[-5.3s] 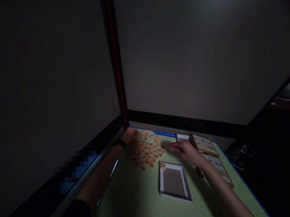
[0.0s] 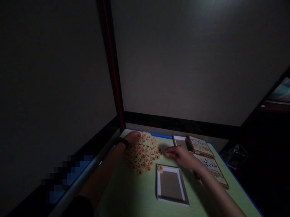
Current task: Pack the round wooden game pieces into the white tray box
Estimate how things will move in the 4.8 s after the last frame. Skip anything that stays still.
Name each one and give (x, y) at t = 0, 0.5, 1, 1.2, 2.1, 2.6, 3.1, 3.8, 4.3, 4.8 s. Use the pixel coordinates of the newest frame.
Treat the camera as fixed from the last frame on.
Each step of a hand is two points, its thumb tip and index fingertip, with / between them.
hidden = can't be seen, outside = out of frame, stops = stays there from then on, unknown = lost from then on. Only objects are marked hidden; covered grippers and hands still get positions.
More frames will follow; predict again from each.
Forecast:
left hand: (139, 138)/(139, 141) (137, 136)/(140, 138) (136, 137)/(139, 138) (136, 137)/(138, 138) (136, 135)/(140, 135) (136, 136)/(139, 136) (136, 139)/(140, 138) (146, 162)/(150, 161) (148, 165)/(151, 165) (148, 166)/(152, 165)
right hand: (166, 154)/(164, 157) (166, 154)/(163, 156) (166, 155)/(163, 157) (166, 154)/(164, 157) (146, 139)/(142, 140) (149, 140)/(146, 140) (152, 140)/(148, 142) (149, 139)/(146, 138) (152, 140)/(150, 141) (157, 144)/(154, 146)

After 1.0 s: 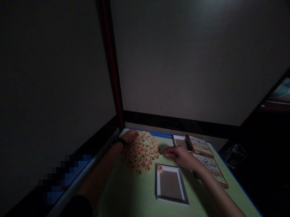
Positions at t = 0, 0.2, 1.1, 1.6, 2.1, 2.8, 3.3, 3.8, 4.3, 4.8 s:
left hand: (135, 136)/(138, 137) (135, 137)/(137, 138) (136, 134)/(139, 135) (135, 135)/(139, 136) (135, 139)/(140, 137) (145, 162)/(149, 160) (148, 165)/(151, 165) stops
right hand: (165, 154)/(163, 157) (166, 154)/(163, 157) (145, 138)/(142, 139) (149, 139)/(145, 139) (152, 140)/(148, 142) (148, 139)/(145, 137) (151, 140)/(149, 140) (156, 143)/(154, 146) (167, 146)/(161, 149) (155, 148)/(154, 150)

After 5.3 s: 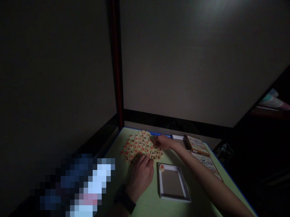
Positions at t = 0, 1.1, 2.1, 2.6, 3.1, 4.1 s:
right hand: (158, 146)/(155, 148) (161, 143)/(156, 146) (160, 142)/(158, 143) (157, 138)/(154, 139) (159, 138)/(155, 140) (156, 139)/(152, 141)

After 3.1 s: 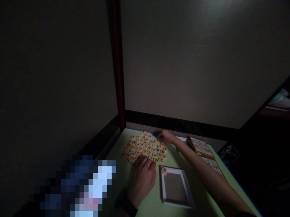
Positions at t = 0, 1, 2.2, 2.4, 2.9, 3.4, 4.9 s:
right hand: (161, 139)/(157, 141) (158, 141)/(154, 142) (157, 146)/(152, 148) (157, 144)/(152, 147) (154, 138)/(150, 141) (147, 135)/(146, 136) (150, 134)/(146, 135)

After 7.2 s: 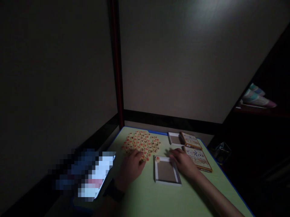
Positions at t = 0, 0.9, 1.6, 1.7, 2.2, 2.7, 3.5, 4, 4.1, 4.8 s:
white tray box: (167, 170) (167, 170) (167, 170) (167, 170) (168, 170) (166, 175) (167, 176) stops
left hand: (142, 161)/(144, 158) (141, 163)/(143, 161) (157, 168)/(158, 158) (157, 168)/(158, 157) (158, 166)/(157, 158) (157, 164)/(157, 162) (157, 167)/(157, 162) (157, 165)/(157, 163) (157, 165)/(157, 163) (140, 142)/(141, 147)
right hand: (170, 155)/(168, 154) (158, 162)/(155, 158) (159, 162)/(157, 159) (159, 162)/(156, 158) (167, 161)/(164, 153) (170, 166)/(166, 163) (169, 166)/(165, 163) (168, 164)/(166, 163) (168, 165)/(165, 164) (159, 142)/(156, 144)

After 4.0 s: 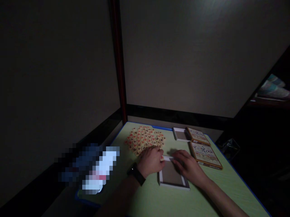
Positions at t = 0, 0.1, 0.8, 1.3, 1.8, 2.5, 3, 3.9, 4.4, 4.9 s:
round wooden game piece: hidden hidden hidden hidden hidden hidden hidden hidden (135, 129) (159, 136)
left hand: (162, 160)/(161, 158) (162, 160)/(162, 158) (144, 136)/(144, 141) (141, 139)/(141, 142) (138, 141)/(138, 143) (140, 141)/(140, 143) (141, 142)/(141, 144) (142, 143)/(143, 147) unknown
right hand: (174, 160)/(171, 158) (173, 160)/(170, 159) (164, 137)/(160, 139) (156, 137)/(152, 139) (155, 137)/(151, 136) (151, 135)/(148, 135) (151, 135)/(148, 136) (139, 131)/(137, 131) (139, 131)/(136, 130) (159, 141)/(155, 136)

